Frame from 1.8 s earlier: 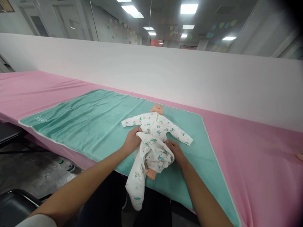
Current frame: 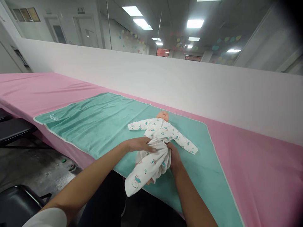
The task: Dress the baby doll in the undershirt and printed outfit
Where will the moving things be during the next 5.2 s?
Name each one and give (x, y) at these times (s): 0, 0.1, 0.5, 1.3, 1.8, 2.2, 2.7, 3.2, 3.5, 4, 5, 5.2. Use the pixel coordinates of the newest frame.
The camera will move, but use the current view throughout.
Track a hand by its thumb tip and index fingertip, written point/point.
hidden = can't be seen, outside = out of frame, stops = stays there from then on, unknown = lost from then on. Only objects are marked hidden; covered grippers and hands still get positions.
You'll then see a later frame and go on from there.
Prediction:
white printed baby pants: (152, 163) (153, 161) (149, 161) (148, 158) (156, 168) (151, 167) (136, 173) (138, 181) (136, 183) (139, 179) (134, 167) (141, 161)
baby doll: (160, 135) (160, 135) (160, 135) (160, 135) (160, 135) (160, 135) (160, 135) (159, 141) (158, 142) (158, 141) (157, 138) (157, 138)
left hand: (157, 145)/(159, 147) (155, 143)/(159, 144) (151, 149)/(154, 147) (152, 137)/(155, 134) (154, 151)/(155, 142) (146, 151)/(150, 142) (133, 174)/(134, 169) (134, 189)/(133, 169) (132, 188)/(130, 168) (134, 182)/(129, 162) (133, 133)/(136, 138) (140, 138)/(141, 135)
right hand: (163, 143)/(158, 140) (163, 143)/(156, 140) (160, 144)/(156, 140) (152, 151)/(147, 144) (158, 148)/(159, 160) (148, 154)/(147, 154) (140, 162)/(141, 157) (141, 169)/(141, 161) (139, 172)/(140, 164) (142, 176)/(135, 168) (141, 166)/(140, 155) (158, 147)/(158, 151)

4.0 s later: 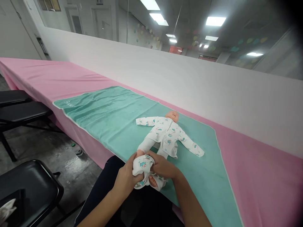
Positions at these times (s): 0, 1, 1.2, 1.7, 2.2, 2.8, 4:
white printed baby pants: (146, 170) (143, 159) (149, 154) (152, 160) (152, 160) (150, 160) (161, 162)
left hand: (140, 172)/(136, 154) (143, 127)/(145, 132) (150, 132)/(150, 130) (163, 136)/(164, 130) (138, 119)/(138, 120) (153, 144)/(152, 142) (169, 148)/(164, 146)
right hand: (149, 168)/(144, 159) (150, 159)/(148, 149) (167, 143)/(165, 147) (167, 137)/(170, 138) (199, 157)/(200, 160) (167, 158)/(168, 157) (168, 148)/(172, 154)

